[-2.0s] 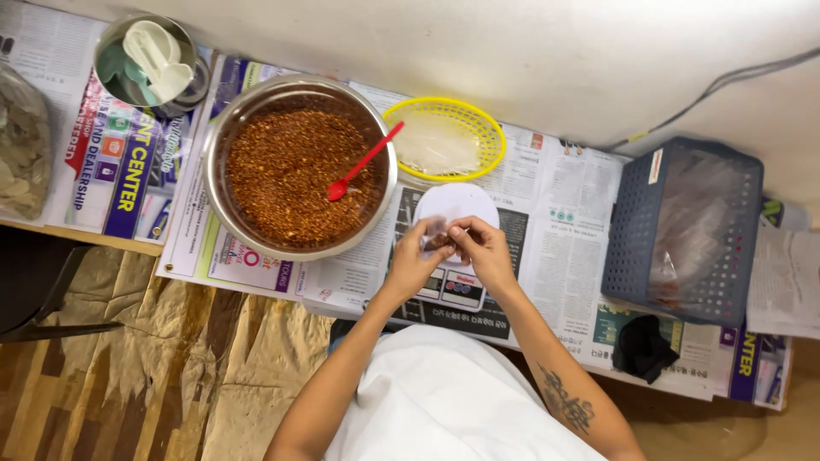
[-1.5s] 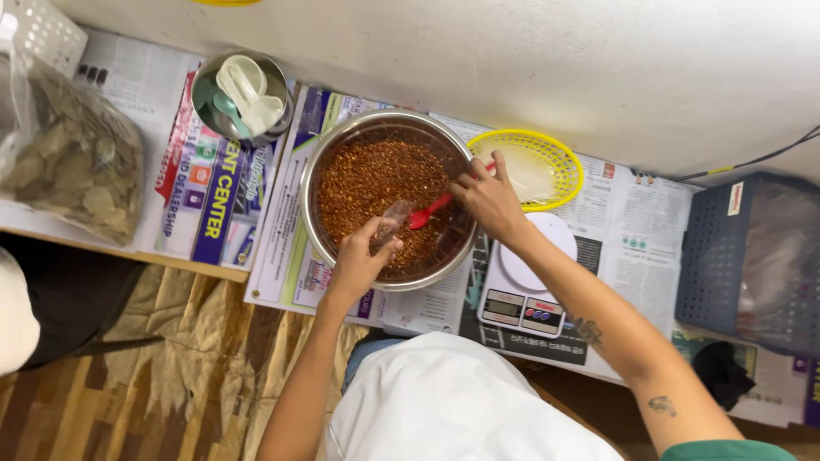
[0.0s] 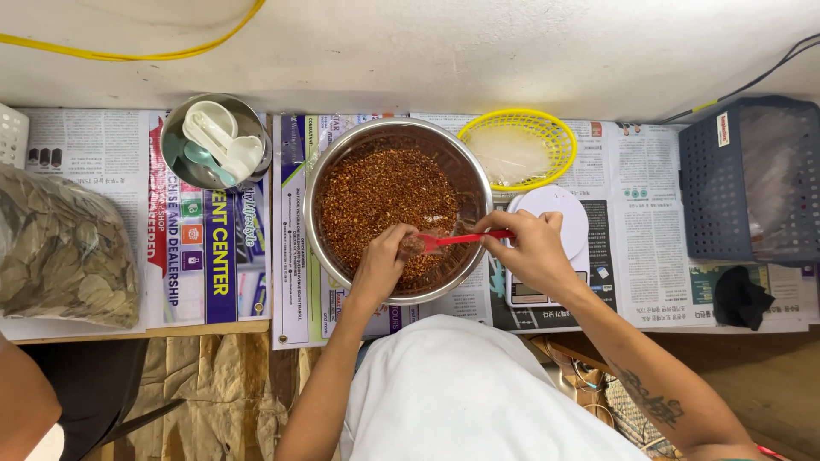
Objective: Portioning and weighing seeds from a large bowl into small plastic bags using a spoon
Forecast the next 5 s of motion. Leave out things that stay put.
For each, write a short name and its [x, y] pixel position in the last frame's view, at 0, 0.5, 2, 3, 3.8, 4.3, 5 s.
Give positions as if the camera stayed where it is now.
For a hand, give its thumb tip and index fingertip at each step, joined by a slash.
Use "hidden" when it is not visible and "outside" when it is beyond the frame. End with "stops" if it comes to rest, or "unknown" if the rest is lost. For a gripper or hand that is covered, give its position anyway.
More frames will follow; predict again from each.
red plastic spoon: [464, 238] [486, 212] [427, 228] [427, 228] [427, 228] [427, 228] [436, 228]
small clear plastic bag: [410, 246] [369, 212] [510, 246] [551, 223] [551, 223] [556, 227] [397, 236]
left hand: [411, 251]/[418, 234] [393, 240]/[391, 213] [503, 244]/[506, 242] [504, 289]/[502, 292] [530, 273]/[530, 266] [557, 234]/[546, 213] [408, 251]/[409, 234]
right hand: [484, 240]/[478, 233] [513, 218]/[506, 212] [529, 249]/[525, 240] [631, 264]/[625, 271] [609, 251]/[602, 244] [559, 220]/[560, 210] [464, 226]/[462, 220]

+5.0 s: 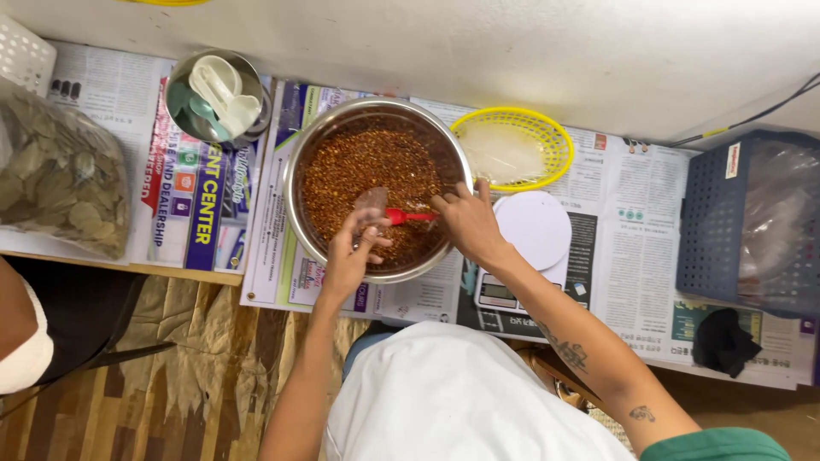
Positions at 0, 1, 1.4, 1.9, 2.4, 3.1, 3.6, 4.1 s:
red plastic spoon: [424, 216] [461, 200] [462, 194] [449, 196] [465, 199] [400, 230] stops
small clear plastic bag: [369, 211] [365, 205] [375, 210] [388, 204] [367, 197] [474, 224] [537, 240] [539, 235]
left hand: [376, 227]/[381, 212] [372, 228]/[370, 205] [380, 231]/[380, 206] [387, 232]/[390, 206] [377, 221]/[379, 197] [472, 240]/[475, 210] [525, 236]/[528, 229] [507, 248]/[509, 238]
right hand: [442, 215]/[440, 209] [462, 204]/[464, 201] [463, 198]/[467, 195] [451, 201]/[452, 200] [474, 207]/[477, 204] [493, 231]/[495, 230] [547, 241]/[552, 225] [570, 252]/[570, 245]

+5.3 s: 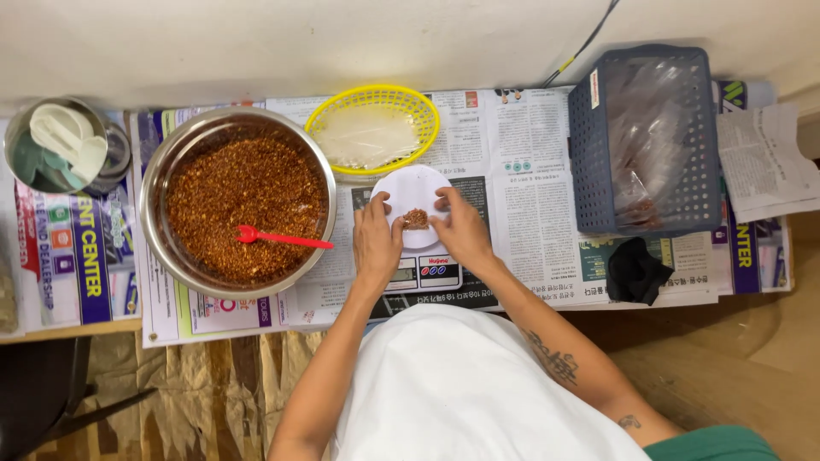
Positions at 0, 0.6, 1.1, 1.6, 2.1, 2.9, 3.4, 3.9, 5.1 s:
red plastic spoon: [284, 238] [284, 238] [284, 238] [284, 238] [284, 238] [284, 238] [284, 238] [272, 242] [261, 209]
small clear plastic bag: [415, 214] [496, 219] [700, 167] [622, 170] hidden hidden hidden hidden hidden
small clear plastic bag: hidden hidden hidden hidden hidden [390, 128] [365, 191] [213, 248] [208, 229]
left hand: [399, 223]/[388, 198] [487, 223]/[490, 211] [531, 254]/[535, 255] [533, 260]/[539, 258] [427, 200]/[440, 188] [385, 127]/[384, 117] [370, 200]/[363, 188] [232, 249]/[230, 244] [232, 246]/[226, 224]
right hand: [434, 220]/[438, 193] [508, 221]/[511, 214] [700, 173]/[705, 166] [620, 182]/[625, 170] [506, 142]/[503, 138] [392, 123]/[391, 120] [369, 184]/[370, 180] [289, 242]/[289, 232] [288, 203]/[293, 200]

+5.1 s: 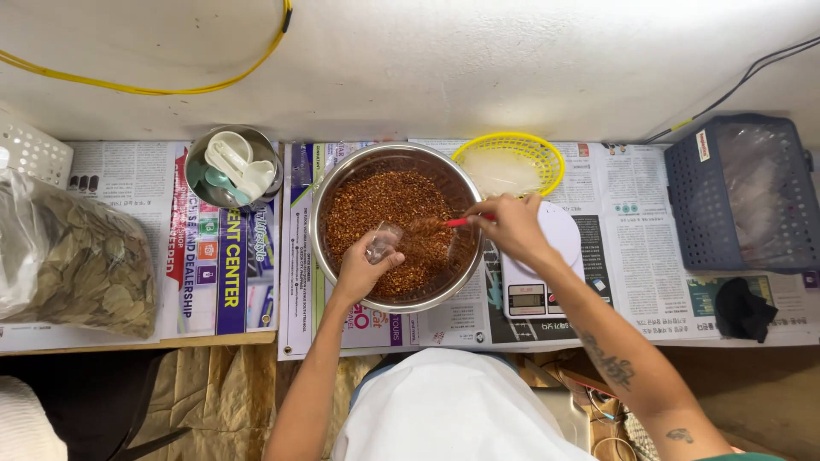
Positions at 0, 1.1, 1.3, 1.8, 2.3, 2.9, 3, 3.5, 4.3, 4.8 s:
red plastic spoon: [461, 222] [450, 238] [443, 240] [461, 227] stops
small clear plastic bag: [383, 242] [382, 232] [401, 233] [426, 229] [426, 240] [438, 221] [437, 222] [432, 238] [491, 248] [545, 248]
left hand: [406, 258]/[395, 239] [394, 224]/[402, 214] [397, 221]/[421, 215] [428, 248]/[425, 233] [430, 249]/[426, 235] [394, 238]/[411, 226] [412, 247]/[419, 230] [433, 252]/[428, 239] [480, 251]/[484, 246] [532, 247]/[533, 241]
right hand: [467, 221]/[466, 219] [467, 232]/[469, 225] [429, 247]/[430, 232] [434, 248]/[433, 231] [432, 244]/[433, 239] [439, 242]/[443, 221] [438, 244]/[443, 222] [432, 248]/[434, 242] [499, 248]/[494, 242] [558, 246]/[561, 234]

